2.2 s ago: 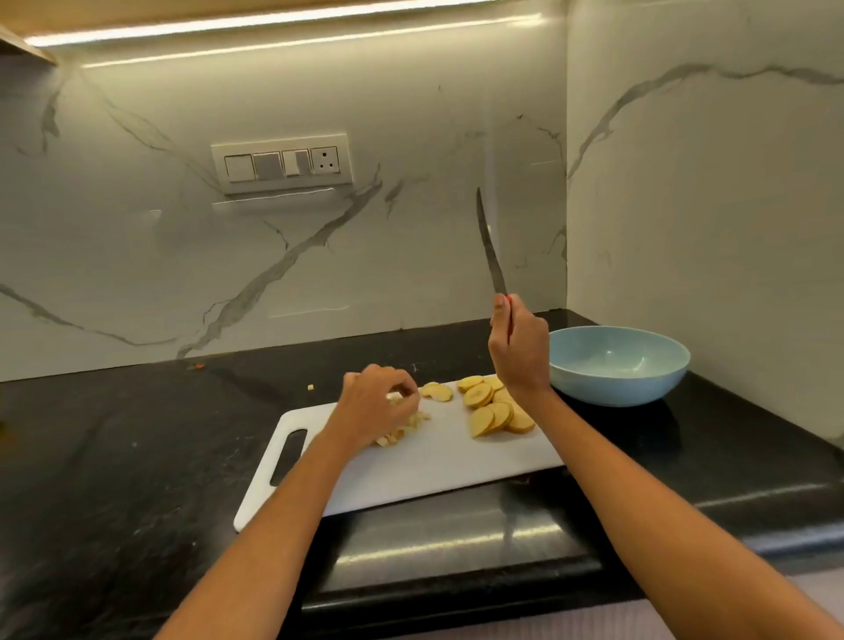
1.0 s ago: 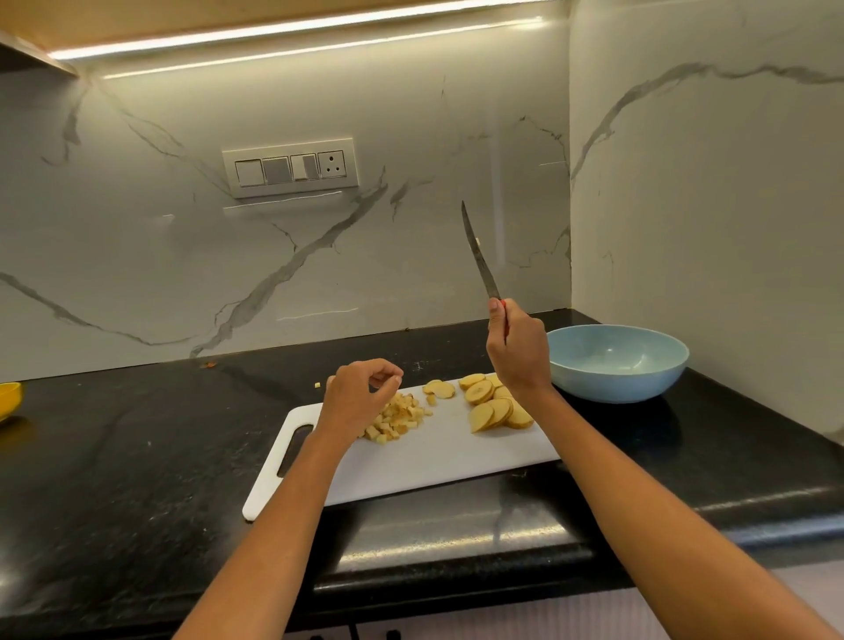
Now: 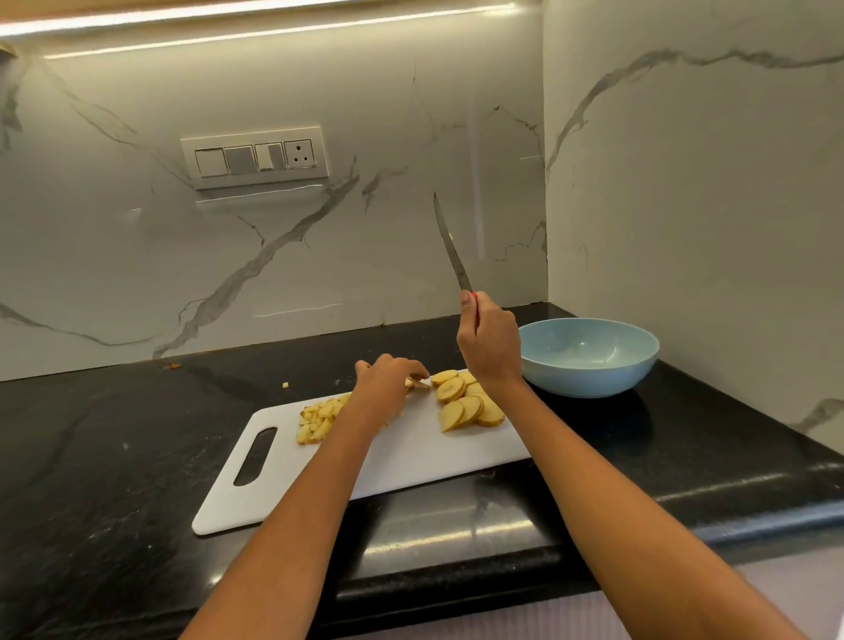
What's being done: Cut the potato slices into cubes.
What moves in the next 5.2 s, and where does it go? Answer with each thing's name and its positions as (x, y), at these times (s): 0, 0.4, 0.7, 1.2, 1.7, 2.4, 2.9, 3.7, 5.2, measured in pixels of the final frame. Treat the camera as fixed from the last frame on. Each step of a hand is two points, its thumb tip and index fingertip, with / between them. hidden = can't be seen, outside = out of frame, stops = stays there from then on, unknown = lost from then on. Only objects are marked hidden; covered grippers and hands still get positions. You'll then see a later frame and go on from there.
kitchen knife: (458, 267) (456, 265) (459, 265) (444, 318) (456, 376) (435, 432) (433, 450) stops
potato slice: (419, 383) (410, 390) (405, 361) (417, 426) (425, 445) stops
left hand: (399, 387)/(426, 365) (404, 377)/(416, 364) (396, 356)/(399, 346) (407, 402)/(411, 402) (418, 439)/(423, 427) (410, 442)/(419, 435) stops
right hand: (463, 295)/(458, 318) (462, 295)/(456, 317) (464, 293)/(460, 316) (454, 338)/(452, 357) (474, 391)/(465, 414) (446, 449)/(453, 446) (444, 474)/(450, 455) (440, 477)/(438, 456) (451, 476)/(452, 461)

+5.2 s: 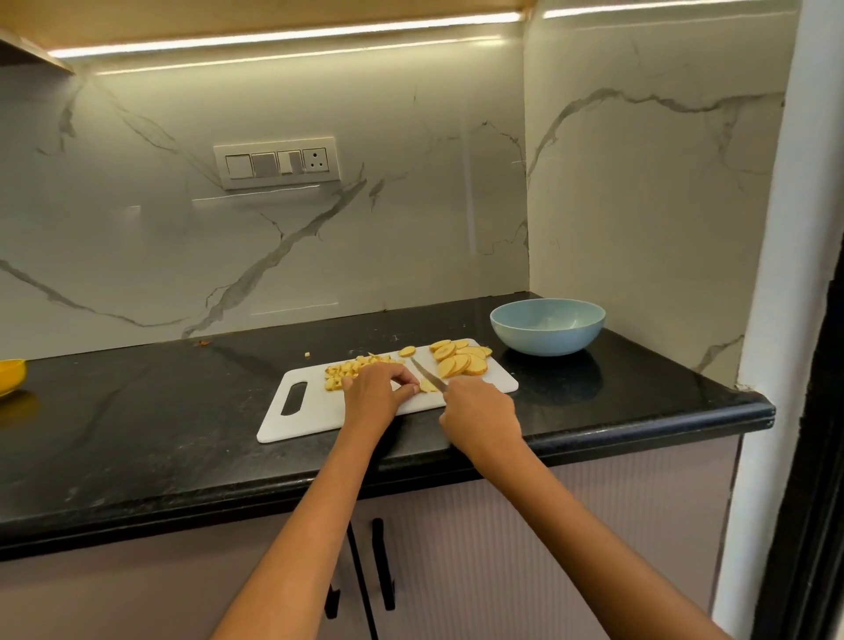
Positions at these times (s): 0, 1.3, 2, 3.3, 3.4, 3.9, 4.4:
kitchen knife: (435, 381) (440, 385) (430, 391) (422, 393) stops
potato slice: (427, 385) (418, 389) (415, 387) (411, 391) (411, 391) (410, 389) (402, 390)
left hand: (416, 381)/(418, 383) (407, 383)/(405, 375) (410, 384)/(409, 383) (406, 382)/(405, 385) (406, 383)/(404, 387) (406, 381)/(403, 384) (397, 384)/(399, 382)
right hand: (446, 400)/(447, 393) (451, 400)/(455, 393) (435, 410)/(441, 395) (427, 414)/(433, 396) (427, 415)/(433, 397) (437, 416)/(434, 406) (426, 412)/(432, 401)

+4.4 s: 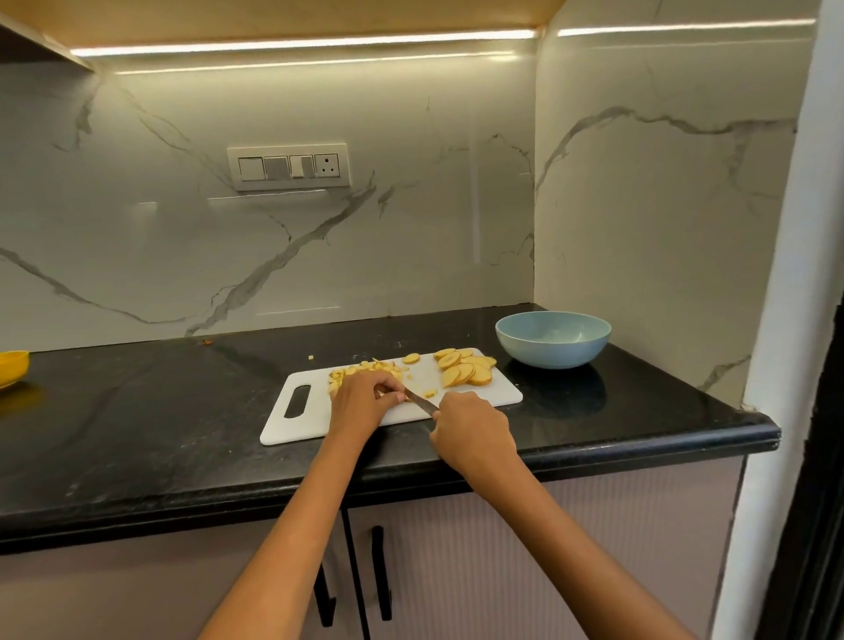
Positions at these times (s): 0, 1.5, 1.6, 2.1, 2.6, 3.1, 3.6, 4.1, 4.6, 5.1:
kitchen knife: (423, 404) (432, 317) (429, 309) (432, 286) (431, 289) (435, 284) (443, 278) (438, 277) (452, 282) (438, 328)
potato slice: (411, 358) (411, 358) (411, 358) (411, 358) (411, 358) (411, 358) (411, 358) (412, 355) (424, 338) (426, 379)
pile of diced potato: (359, 373) (359, 373) (349, 373) (382, 369) (354, 370) (349, 373) (357, 376) stops
left hand: (401, 391)/(404, 390) (436, 384)/(436, 382) (425, 376)/(424, 375) (423, 394)/(415, 393) (424, 373)/(423, 374) (420, 367)/(414, 367) (389, 337)/(401, 336) (411, 356)/(419, 347) (433, 332)/(424, 324) (439, 381)/(428, 365)
right hand: (431, 421)/(437, 410) (444, 335)/(448, 315) (442, 327)/(446, 306) (443, 304)/(448, 287) (442, 308)/(447, 288) (445, 301)/(450, 282) (453, 291)/(457, 275) (449, 289)/(453, 273) (460, 292)/(464, 279) (451, 337)/(447, 332)

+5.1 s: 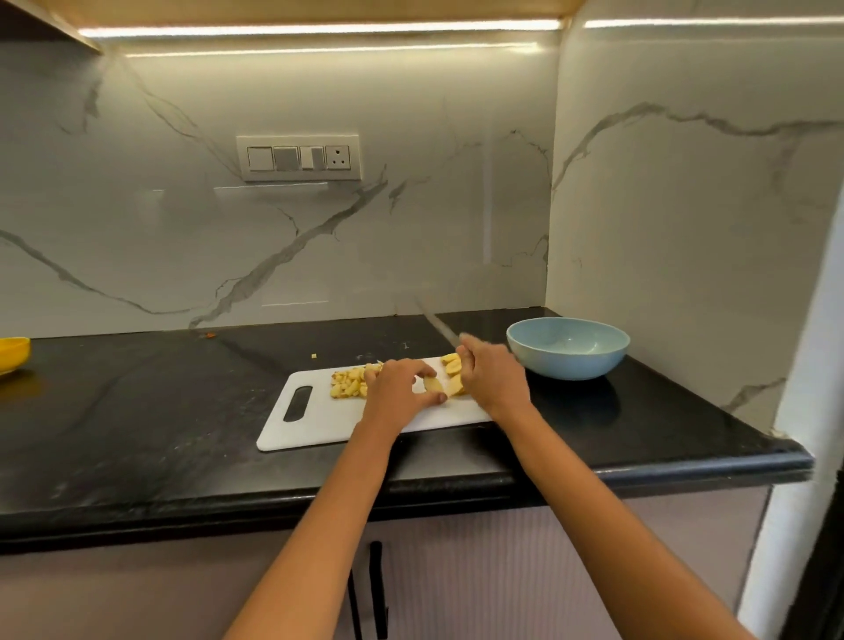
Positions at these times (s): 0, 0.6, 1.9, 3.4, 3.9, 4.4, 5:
kitchen knife: (447, 333) (445, 389) (446, 401) (440, 404) (455, 371) (455, 374) (450, 400)
left hand: (446, 388)/(435, 370) (428, 387)/(426, 387) (429, 387)/(425, 387) (405, 389)/(423, 388) (411, 388)/(424, 378) (422, 386)/(433, 380) (418, 395)/(418, 388)
right hand: (461, 342)/(456, 336) (461, 407)/(462, 403) (460, 416)/(461, 409) (457, 415)/(454, 408) (472, 388)/(472, 393) (470, 388)/(471, 393) (463, 409)/(466, 408)

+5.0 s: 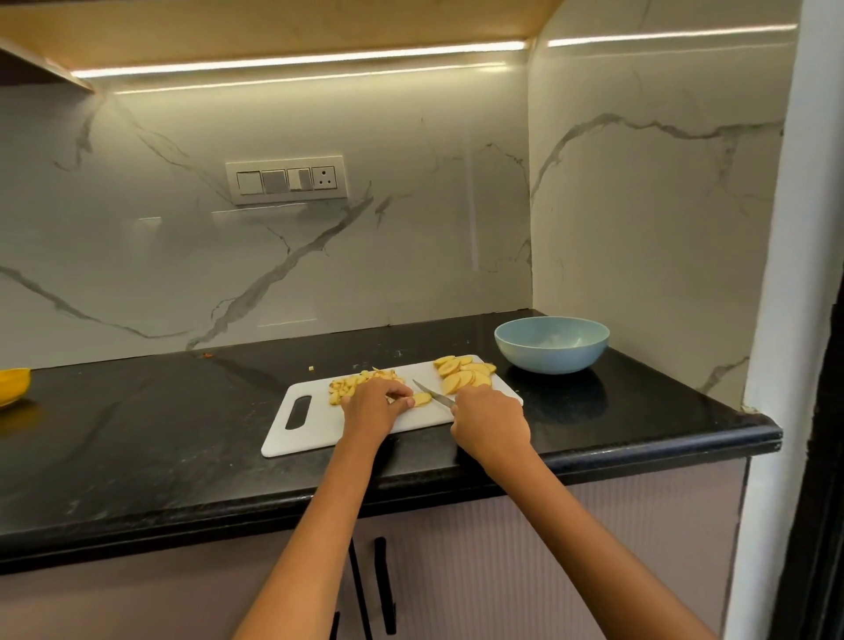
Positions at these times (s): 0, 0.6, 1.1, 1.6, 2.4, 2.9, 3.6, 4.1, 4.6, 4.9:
kitchen knife: (442, 399) (438, 401) (428, 400) (434, 396) (422, 404) (426, 402) (417, 404) (429, 385) (441, 324) (432, 301)
pile of diced potato: (353, 385) (353, 385) (353, 385) (353, 385) (353, 385) (353, 385) (353, 385) (353, 385) (353, 385) (386, 383)
left hand: (413, 397)/(412, 391) (417, 394)/(417, 392) (415, 392)/(416, 392) (401, 388)/(407, 381) (407, 391)/(409, 390) (397, 388)/(402, 386) (403, 393)/(404, 392) (402, 391)/(404, 389) (443, 394)/(437, 393) (388, 370)/(387, 372)
right hand: (454, 405)/(458, 405) (446, 413)/(452, 405) (440, 420)/(437, 409) (446, 417)/(449, 411) (432, 417)/(431, 409) (437, 420)/(440, 411) (430, 416)/(428, 403) (440, 398)/(444, 404) (455, 338)/(452, 346) (443, 311)/(442, 318)

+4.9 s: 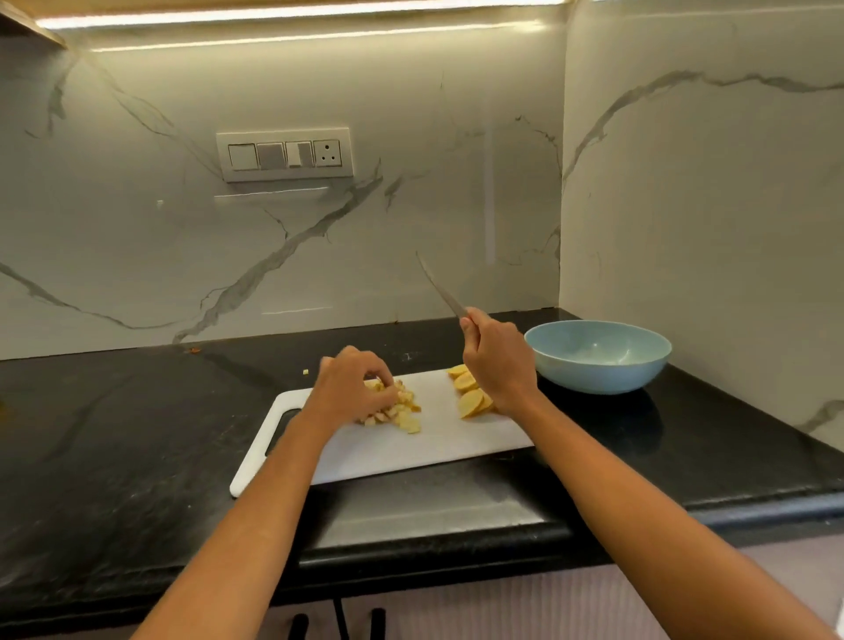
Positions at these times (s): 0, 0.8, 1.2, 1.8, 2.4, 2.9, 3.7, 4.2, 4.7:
kitchen knife: (451, 301) (460, 299) (462, 300) (462, 301) (464, 299) (470, 289) (474, 287) (469, 320) (465, 353)
potato slice: (470, 402) (470, 402) (470, 402) (470, 402) (470, 402) (470, 402) (430, 391) (432, 412) (435, 435)
left hand: (394, 383)/(393, 386) (383, 379)/(392, 371) (417, 416)/(423, 399) (419, 404)/(424, 407) (394, 422)/(413, 387) (395, 372)/(405, 364) (428, 404)/(441, 365) (440, 424)/(422, 403) (433, 423)/(429, 408)
right hand: (464, 315)/(462, 322) (477, 318)/(475, 318) (477, 320)/(475, 319) (477, 319)/(476, 320) (478, 318)/(477, 322) (483, 310)/(481, 311) (488, 308)/(486, 308) (484, 338)/(479, 335) (485, 370)/(479, 360)

